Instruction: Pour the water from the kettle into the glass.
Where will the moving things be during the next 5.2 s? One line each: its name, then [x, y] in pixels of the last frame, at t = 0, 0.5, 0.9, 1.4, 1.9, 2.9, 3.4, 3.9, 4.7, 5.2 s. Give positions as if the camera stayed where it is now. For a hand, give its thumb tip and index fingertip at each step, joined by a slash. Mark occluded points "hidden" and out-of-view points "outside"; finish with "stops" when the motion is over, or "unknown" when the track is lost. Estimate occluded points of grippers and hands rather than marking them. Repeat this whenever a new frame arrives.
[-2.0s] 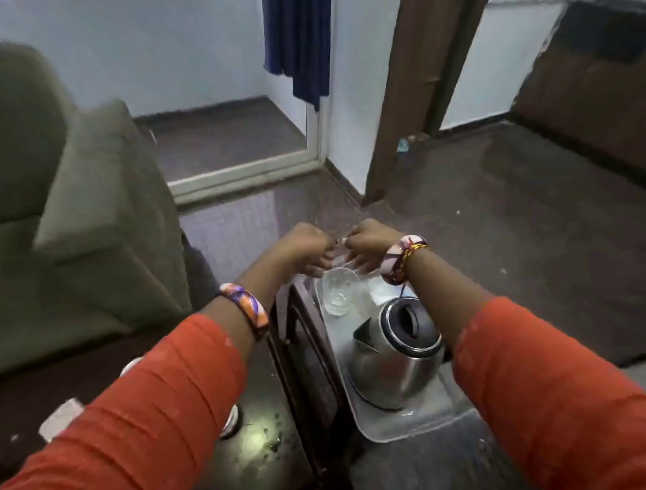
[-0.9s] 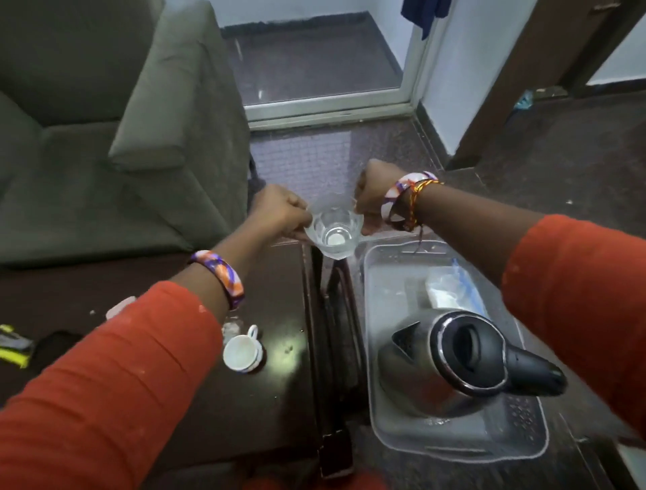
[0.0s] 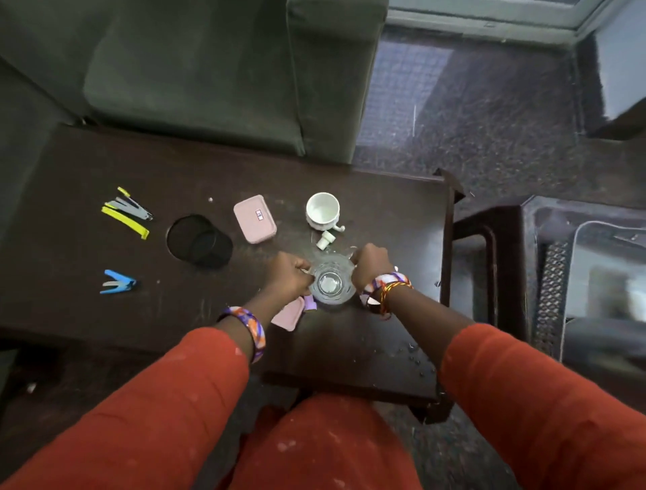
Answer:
clear drinking glass: [332, 279] [341, 285] [376, 310] [445, 360] [445, 360] [332, 291] [328, 284] [326, 283] [327, 280] [322, 284]
steel electric kettle: outside outside outside outside outside [405, 327] [393, 344] stops
left hand: [308, 280]/[313, 277] [321, 269]/[329, 259] outside/[645, 302] outside outside [344, 322]/[315, 261] [332, 306]/[329, 275] [326, 309]/[328, 265] [326, 310]/[326, 270] [327, 310]/[327, 274]
right hand: [360, 267]/[353, 263] [374, 277]/[364, 262] outside outside outside [431, 331]/[460, 299] [384, 320]/[415, 298] [366, 309]/[406, 283] [357, 312]/[395, 291] [354, 304]/[389, 279]

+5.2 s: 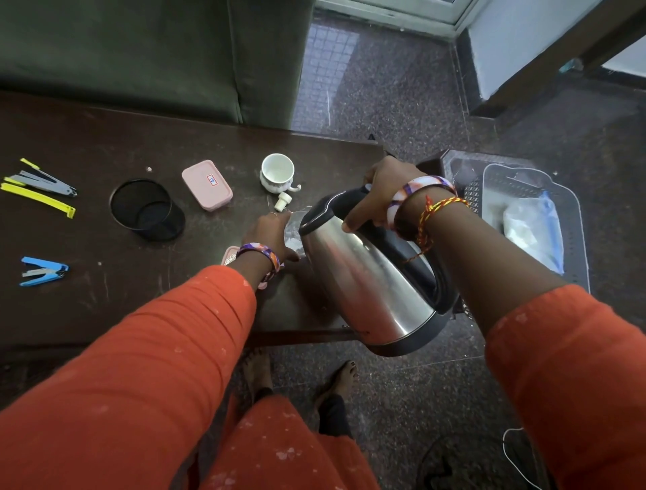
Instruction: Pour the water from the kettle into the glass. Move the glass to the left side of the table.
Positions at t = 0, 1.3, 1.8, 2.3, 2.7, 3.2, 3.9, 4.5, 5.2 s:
clear drinking glass: [294, 234] [298, 233] [297, 233] [299, 233] [302, 234] [293, 232] [281, 230] stops
steel electric kettle: [370, 273] [381, 267] [379, 266] [378, 265] [383, 268] [509, 257] [495, 250] [487, 260] [512, 275]
left hand: [301, 258]/[295, 227] [298, 257]/[292, 226] [298, 258]/[291, 222] [300, 259]/[291, 217] [300, 226]/[294, 213] [471, 218]/[467, 206] [515, 277]/[525, 252] [506, 279]/[500, 264] [399, 247]/[413, 246]

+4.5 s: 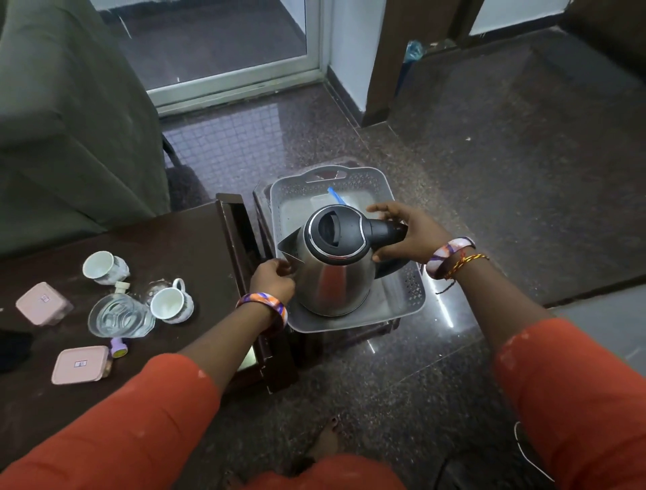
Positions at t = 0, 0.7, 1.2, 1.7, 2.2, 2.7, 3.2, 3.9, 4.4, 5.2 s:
clear drinking glass: [120, 316] [120, 316] [133, 316] [136, 317] [56, 334] outside outside outside outside hidden
left hand: [293, 281]/[293, 267] [137, 300]/[140, 295] [73, 327]/[81, 316] [90, 330]/[104, 327] [5, 359]/[23, 349] outside outside outside outside [125, 258]/[143, 265]
right hand: [373, 262]/[365, 215] [121, 306]/[108, 264] [122, 319]/[133, 304] [137, 314]/[140, 310] [42, 330]/[44, 329] outside outside outside outside [144, 257]/[150, 251]

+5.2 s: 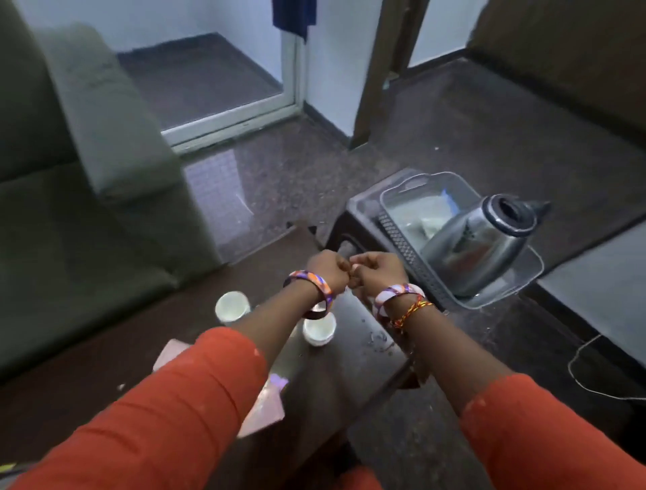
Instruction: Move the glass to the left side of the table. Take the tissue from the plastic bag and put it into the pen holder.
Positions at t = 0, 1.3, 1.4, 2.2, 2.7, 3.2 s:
clear plastic bag with blue zip: [429, 215] [430, 202] [426, 196] [298, 226] [221, 305] [173, 298]
white folded tissue: [430, 223] [421, 202] [417, 199] [291, 254] [222, 354] [111, 311]
left hand: [346, 273]/[353, 278] [407, 179]/[412, 177] [399, 175]/[405, 172] [268, 230]/[264, 234] [182, 316]/[188, 325] [140, 355]/[174, 351]
right hand: [354, 270]/[348, 266] [406, 218]/[400, 215] [406, 215]/[402, 213] [339, 227]/[326, 234] [226, 320]/[215, 308] [200, 341]/[202, 367]

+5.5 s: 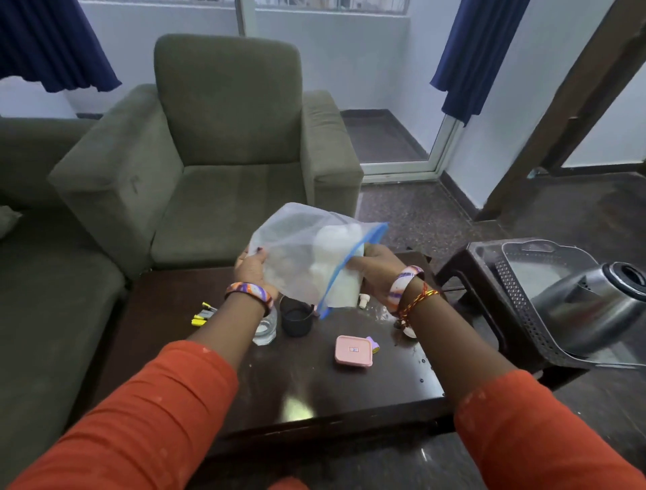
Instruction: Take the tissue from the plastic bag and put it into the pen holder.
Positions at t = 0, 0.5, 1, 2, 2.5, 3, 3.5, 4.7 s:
clear plastic bag with blue zip: [308, 255] [223, 321] [154, 374] [150, 362] [150, 362] [150, 362] [150, 362] [145, 365]
white folded tissue: [338, 265] [309, 304] [216, 351] [302, 263] [300, 284] [296, 299] [295, 311] [295, 311]
right hand: [343, 267]/[335, 257] [315, 310]/[305, 294] [219, 350]/[215, 341] [300, 273]/[303, 267] [308, 294]/[304, 285] [317, 296]/[310, 281] [309, 318]/[307, 310] [178, 376]/[179, 381]

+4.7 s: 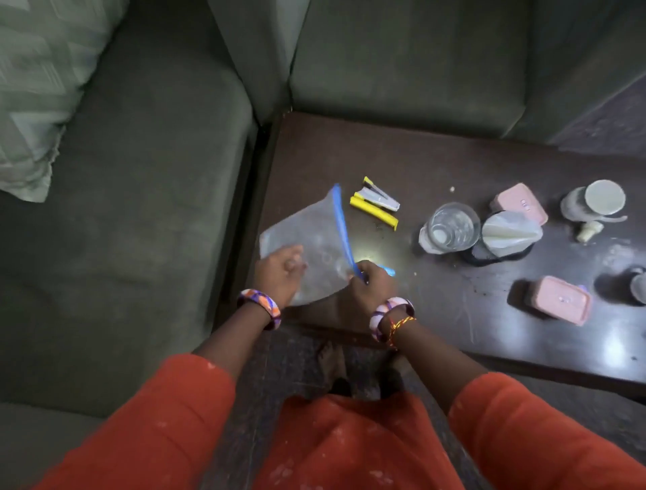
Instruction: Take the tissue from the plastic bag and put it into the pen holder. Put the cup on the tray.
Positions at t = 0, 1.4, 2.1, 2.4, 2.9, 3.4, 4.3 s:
clear plastic bag with blue zip: [311, 251] outside [334, 252] [317, 235] [322, 231] [392, 281] hidden
left hand: [300, 263]/[298, 248] [600, 159]/[642, 192] [297, 239]/[262, 225] [312, 255]/[305, 226] [329, 241]/[328, 230] [538, 331]/[535, 321] [604, 216]/[614, 194]
right hand: [351, 276]/[349, 280] outside [352, 255]/[360, 218] [331, 243]/[331, 213] [340, 232]/[333, 205] [536, 329]/[530, 302] outside

